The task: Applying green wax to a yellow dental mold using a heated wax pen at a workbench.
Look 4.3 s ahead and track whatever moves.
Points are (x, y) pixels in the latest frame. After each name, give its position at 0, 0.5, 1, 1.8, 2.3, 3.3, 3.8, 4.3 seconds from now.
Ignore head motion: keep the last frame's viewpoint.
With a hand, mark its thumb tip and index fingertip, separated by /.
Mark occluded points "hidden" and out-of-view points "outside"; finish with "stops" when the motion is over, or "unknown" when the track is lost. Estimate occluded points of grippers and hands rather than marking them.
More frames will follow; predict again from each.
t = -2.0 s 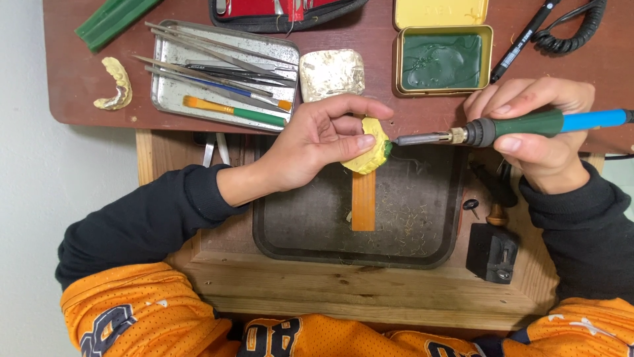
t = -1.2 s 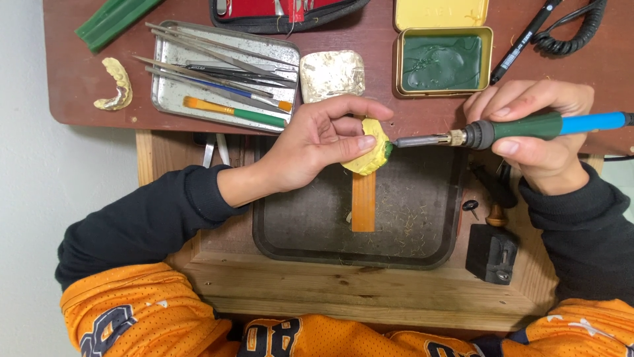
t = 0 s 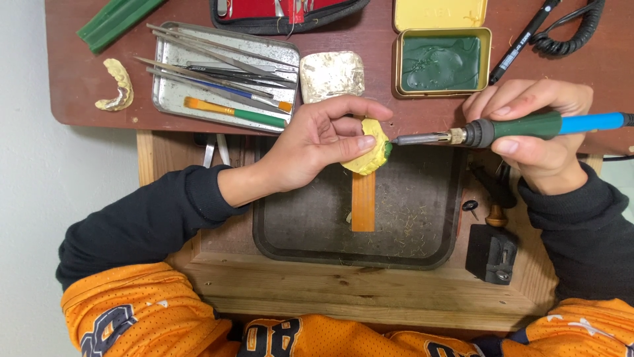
yellow dental mold with green wax: (372, 150) (373, 150) (372, 150) (377, 161) (380, 157) (374, 123) (388, 121) (412, 148)
blue and green heated wax pen: (516, 129) (517, 129) (518, 128) (554, 100) (559, 87) (564, 63) (557, 73) (538, 80)
left hand: (371, 144)/(386, 117) (370, 144)/(387, 117) (371, 145)/(388, 118) (369, 173)/(379, 135) (370, 177)/(368, 164) (362, 107)/(381, 83) (385, 140)/(398, 112) (402, 173)/(401, 159)
right hand: (496, 145)/(500, 118) (497, 145)/(498, 118) (500, 143)/(502, 115) (556, 99)/(546, 86) (551, 94)/(550, 71) (549, 72)/(561, 46) (541, 74)/(556, 61) (516, 70)/(526, 70)

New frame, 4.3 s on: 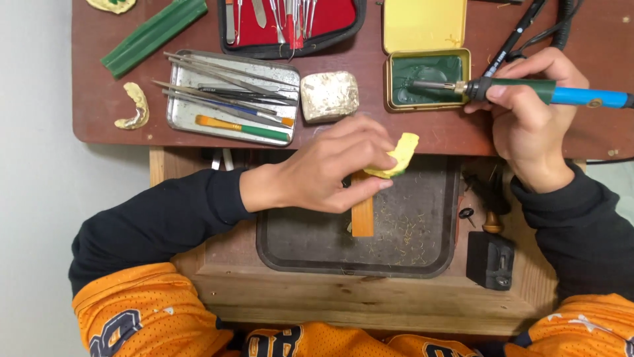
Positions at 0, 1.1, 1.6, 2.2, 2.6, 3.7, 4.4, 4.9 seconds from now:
yellow dental mold with green wax: (398, 158) (401, 147) (401, 145) (400, 143) (397, 144) (399, 142) (398, 147) (382, 145)
blue and green heated wax pen: (517, 91) (515, 93) (516, 93) (522, 92) (523, 133) (523, 133) (535, 128) (540, 127)
left hand: (389, 182)/(387, 169) (390, 169)/(394, 151) (386, 164)/(394, 148) (385, 159)/(395, 140) (385, 160)/(398, 137) (389, 155)/(402, 134) (399, 173)/(398, 147) (389, 182)/(386, 116)
right hand: (496, 82)/(506, 82) (495, 81)/(509, 84) (495, 80)/(508, 83) (506, 85)/(518, 81) (513, 144)/(520, 120) (507, 146)/(519, 124) (529, 140)/(536, 115) (533, 141)/(539, 115)

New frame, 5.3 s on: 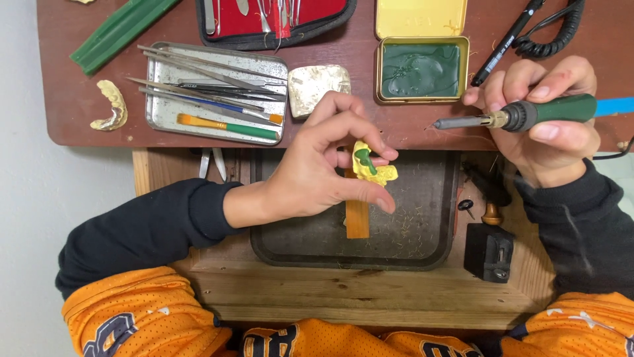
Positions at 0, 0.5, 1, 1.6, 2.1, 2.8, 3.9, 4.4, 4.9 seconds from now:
yellow dental mold with green wax: (371, 166) (372, 142) (388, 150) (382, 145) (381, 144) (381, 144) (381, 143) (388, 153) (387, 149)
blue and green heated wax pen: (543, 113) (541, 111) (528, 123) (518, 127) (515, 127) (514, 127) (515, 127) (537, 107) (530, 82)
left hand: (389, 206)/(383, 152) (389, 167)/(384, 136) (387, 164)/(391, 137) (386, 159)/(386, 129) (388, 159)/(386, 128) (386, 158)/(385, 129) (387, 159)/(385, 130) (384, 169)/(387, 147) (388, 166)/(388, 135)
right hand: (536, 128)/(541, 100) (530, 124)/(535, 98) (518, 138)/(525, 110) (495, 143)/(512, 115) (492, 143)/(505, 119) (491, 143)/(506, 117) (492, 142)/(505, 118) (530, 119)/(541, 94) (513, 73)/(534, 72)

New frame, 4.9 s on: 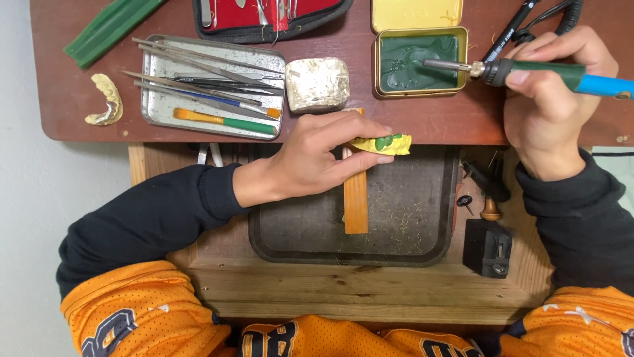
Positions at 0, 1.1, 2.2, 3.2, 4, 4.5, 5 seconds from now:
blue and green heated wax pen: (530, 76) (523, 73) (518, 118) stops
left hand: (386, 161)/(387, 130) (386, 157)/(386, 128) (383, 148)/(380, 127) stops
right hand: (513, 67)/(534, 65) (498, 64)/(518, 64) (498, 132)/(508, 108) (493, 133)/(503, 110) (492, 132)/(508, 107) stops

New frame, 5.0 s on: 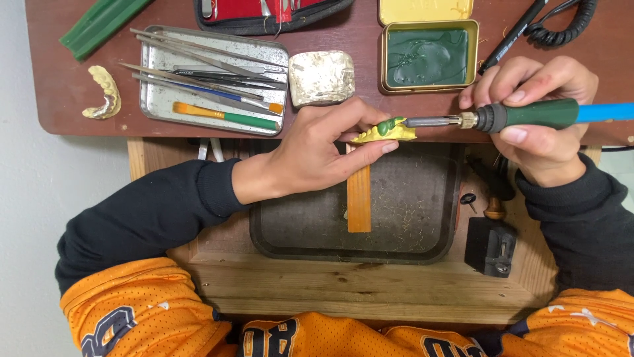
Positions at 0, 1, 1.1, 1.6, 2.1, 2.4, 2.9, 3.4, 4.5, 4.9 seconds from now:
yellow dental mold with green wax: (386, 131) (386, 131) (386, 131) (389, 142) (392, 144) (393, 145) (394, 142) (394, 143) (387, 132) (387, 132)
blue and green heated wax pen: (526, 115) (524, 116) (525, 116) (541, 102) (541, 73) (536, 69) (531, 67) (531, 67) (534, 114) (528, 116)
left hand: (391, 147)/(384, 121) (390, 146)/(386, 122) (390, 146)/(383, 122) (385, 156)/(389, 128) (387, 160)/(392, 132) (389, 162)/(394, 135) (391, 159)/(395, 129) (391, 160)/(394, 130) (389, 146)/(386, 124) (388, 146)/(386, 126)
right hand: (504, 130)/(518, 104) (500, 129)/(515, 105) (503, 129)/(519, 103) (533, 114)/(541, 87) (530, 69)/(548, 61) (519, 54)/(532, 56) (506, 53)/(523, 56) (509, 50)/(523, 54) (522, 126)/(523, 98) (508, 129)/(516, 103)

